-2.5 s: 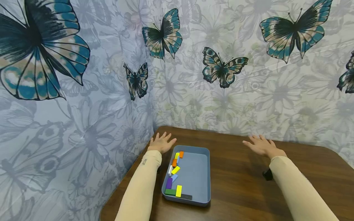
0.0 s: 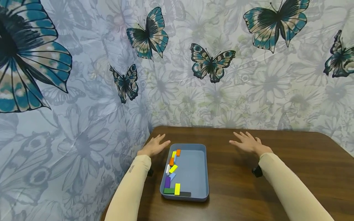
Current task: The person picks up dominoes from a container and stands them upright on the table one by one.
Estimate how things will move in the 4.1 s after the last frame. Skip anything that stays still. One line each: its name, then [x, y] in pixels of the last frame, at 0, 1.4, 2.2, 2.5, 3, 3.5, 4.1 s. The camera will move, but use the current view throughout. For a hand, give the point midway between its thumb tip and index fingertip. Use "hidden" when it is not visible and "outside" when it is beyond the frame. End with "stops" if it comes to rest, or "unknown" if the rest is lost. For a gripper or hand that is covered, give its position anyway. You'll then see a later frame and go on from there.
left hand: [167, 138] [170, 153] stops
right hand: [232, 137] [204, 139] [192, 145] [187, 148] [179, 154] [175, 156] [174, 159]

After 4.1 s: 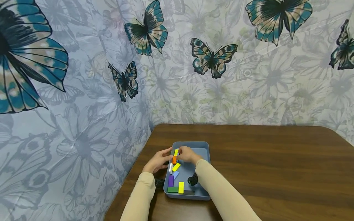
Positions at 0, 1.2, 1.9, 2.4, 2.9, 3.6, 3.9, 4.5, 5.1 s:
light blue domino: [178, 157] [178, 157] [183, 150] [200, 150] [209, 148] [220, 154] [221, 155] stops
right hand: [176, 157] [175, 157] [181, 150] [197, 150] [209, 148] [220, 154] [221, 155] stops

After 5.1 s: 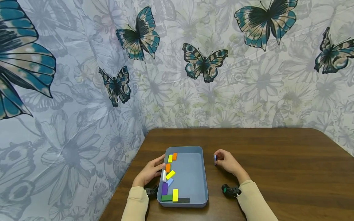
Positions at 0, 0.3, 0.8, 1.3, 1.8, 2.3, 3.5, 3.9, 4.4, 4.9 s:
right hand: [215, 161] [215, 161] [217, 154] [213, 148] [187, 158] [173, 166] [171, 175] [172, 176] [173, 177] [175, 175]

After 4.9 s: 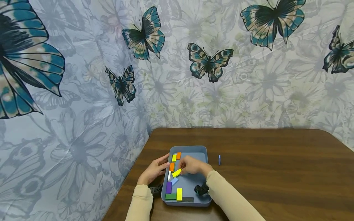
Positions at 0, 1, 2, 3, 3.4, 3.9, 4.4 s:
yellow domino: [177, 173] [184, 166] [204, 153] [222, 151] [224, 154] [224, 158] [223, 160]
right hand: [179, 174] [183, 163] [203, 151] [220, 148] [223, 152] [223, 156] [222, 159]

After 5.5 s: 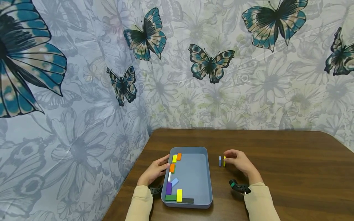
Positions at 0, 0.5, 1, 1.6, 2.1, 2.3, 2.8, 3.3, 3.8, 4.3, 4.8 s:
right hand: [224, 158] [229, 149] [219, 143] [202, 149] [190, 156] [187, 159] [177, 168] [175, 181] [177, 187] [179, 191] [179, 194]

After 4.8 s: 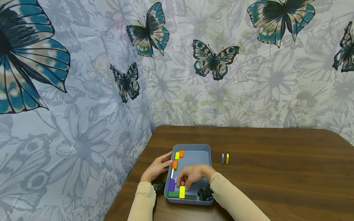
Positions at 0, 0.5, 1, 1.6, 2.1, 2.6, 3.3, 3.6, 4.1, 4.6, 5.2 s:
yellow domino: [182, 192] [182, 192] [182, 192] [183, 192] [185, 193] [185, 193] [184, 191] [184, 187] [188, 178] [197, 169] [205, 162]
right hand: [182, 191] [182, 193] [183, 193] [184, 192] [186, 192] [188, 194] [187, 192] [187, 188] [189, 179] [198, 169] [206, 160]

